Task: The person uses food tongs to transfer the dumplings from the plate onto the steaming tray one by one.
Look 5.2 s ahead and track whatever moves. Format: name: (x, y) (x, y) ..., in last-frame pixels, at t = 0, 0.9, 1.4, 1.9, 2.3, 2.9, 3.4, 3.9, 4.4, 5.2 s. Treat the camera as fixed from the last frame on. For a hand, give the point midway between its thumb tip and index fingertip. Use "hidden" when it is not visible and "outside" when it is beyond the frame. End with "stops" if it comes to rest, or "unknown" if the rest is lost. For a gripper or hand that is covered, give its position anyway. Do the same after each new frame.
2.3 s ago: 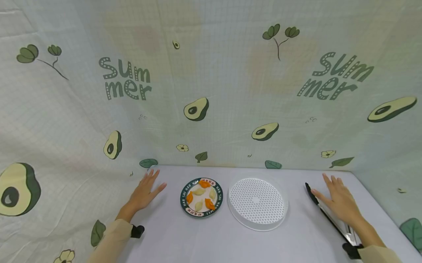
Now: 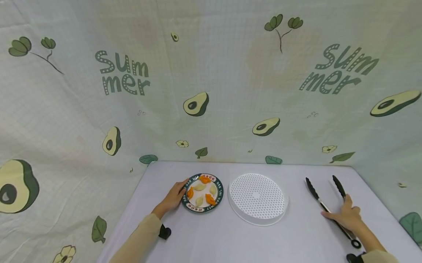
black-tipped metal food tongs: (335, 209) (334, 207) (326, 206) (308, 210) (287, 214) (257, 225) (240, 225) (233, 220) stops
right hand: (342, 208) (342, 202) (330, 200) (308, 204) (285, 210) (251, 220) (235, 222) (229, 219) stops

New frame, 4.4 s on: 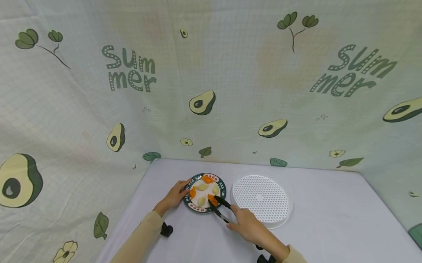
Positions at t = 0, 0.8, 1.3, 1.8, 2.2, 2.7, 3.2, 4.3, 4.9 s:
black-tipped metal food tongs: (234, 221) (235, 220) (244, 214) (261, 206) (269, 203) (277, 202) (278, 200) (274, 197) (257, 202)
orange dumpling: (213, 199) (211, 198) (219, 190) (236, 181) (246, 181) (255, 180) stops
right hand: (230, 219) (230, 219) (240, 211) (257, 202) (267, 201) (276, 198) (277, 197) (272, 192) (254, 196)

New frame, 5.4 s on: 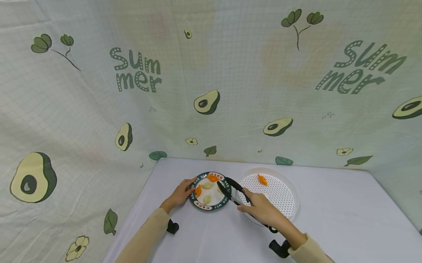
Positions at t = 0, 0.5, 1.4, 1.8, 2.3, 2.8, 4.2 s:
black-tipped metal food tongs: (245, 203) (239, 207) (234, 209) (234, 209) (236, 207) (245, 204) (271, 204)
pale cream dumpling: (221, 188) (221, 188) (221, 189) (220, 188) (220, 185) (226, 180) (249, 182)
right hand: (242, 200) (236, 205) (233, 206) (232, 206) (234, 203) (242, 201) (268, 201)

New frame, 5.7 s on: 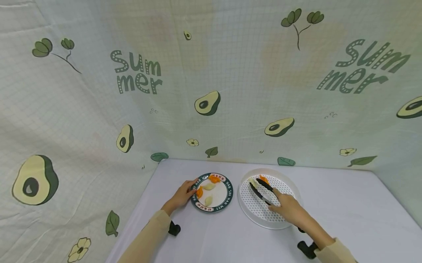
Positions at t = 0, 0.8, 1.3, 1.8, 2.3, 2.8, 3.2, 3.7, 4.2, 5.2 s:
black-tipped metal food tongs: (276, 203) (267, 206) (251, 214) (238, 220) (230, 222) (227, 220) (226, 221) (226, 220) (228, 219) (235, 218)
right hand: (274, 201) (262, 201) (245, 210) (233, 219) (226, 221) (224, 219) (224, 221) (224, 220) (225, 218) (231, 215)

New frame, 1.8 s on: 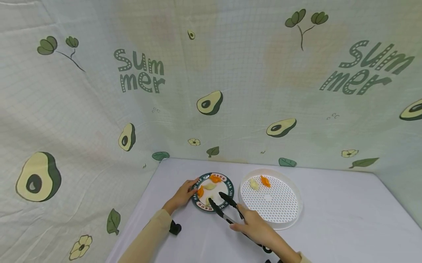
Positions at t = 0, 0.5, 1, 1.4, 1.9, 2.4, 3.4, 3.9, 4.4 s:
black-tipped metal food tongs: (239, 220) (231, 222) (228, 220) (227, 221) (227, 220) (229, 219) (236, 218) (253, 215) (272, 211)
pale cream dumpling: (208, 201) (208, 201) (208, 201) (208, 201) (208, 201) (212, 199) (216, 195) (229, 189) (247, 187)
right hand: (234, 219) (227, 220) (225, 219) (225, 221) (225, 219) (226, 218) (231, 215) (249, 211) (267, 209)

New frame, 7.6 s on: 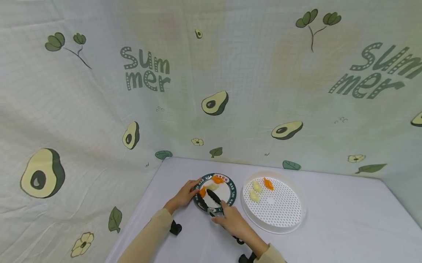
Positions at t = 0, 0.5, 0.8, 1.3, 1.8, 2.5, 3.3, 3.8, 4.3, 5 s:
black-tipped metal food tongs: (220, 214) (218, 214) (219, 214) (218, 216) (220, 215) (241, 209) (280, 215) (294, 221) stops
orange dumpling: (202, 192) (202, 192) (203, 192) (201, 193) (201, 191) (217, 181) (253, 183) (266, 192) (268, 195) (268, 197)
right hand: (217, 212) (216, 212) (216, 212) (216, 214) (216, 213) (236, 206) (277, 210) (291, 216) (293, 219) (292, 220)

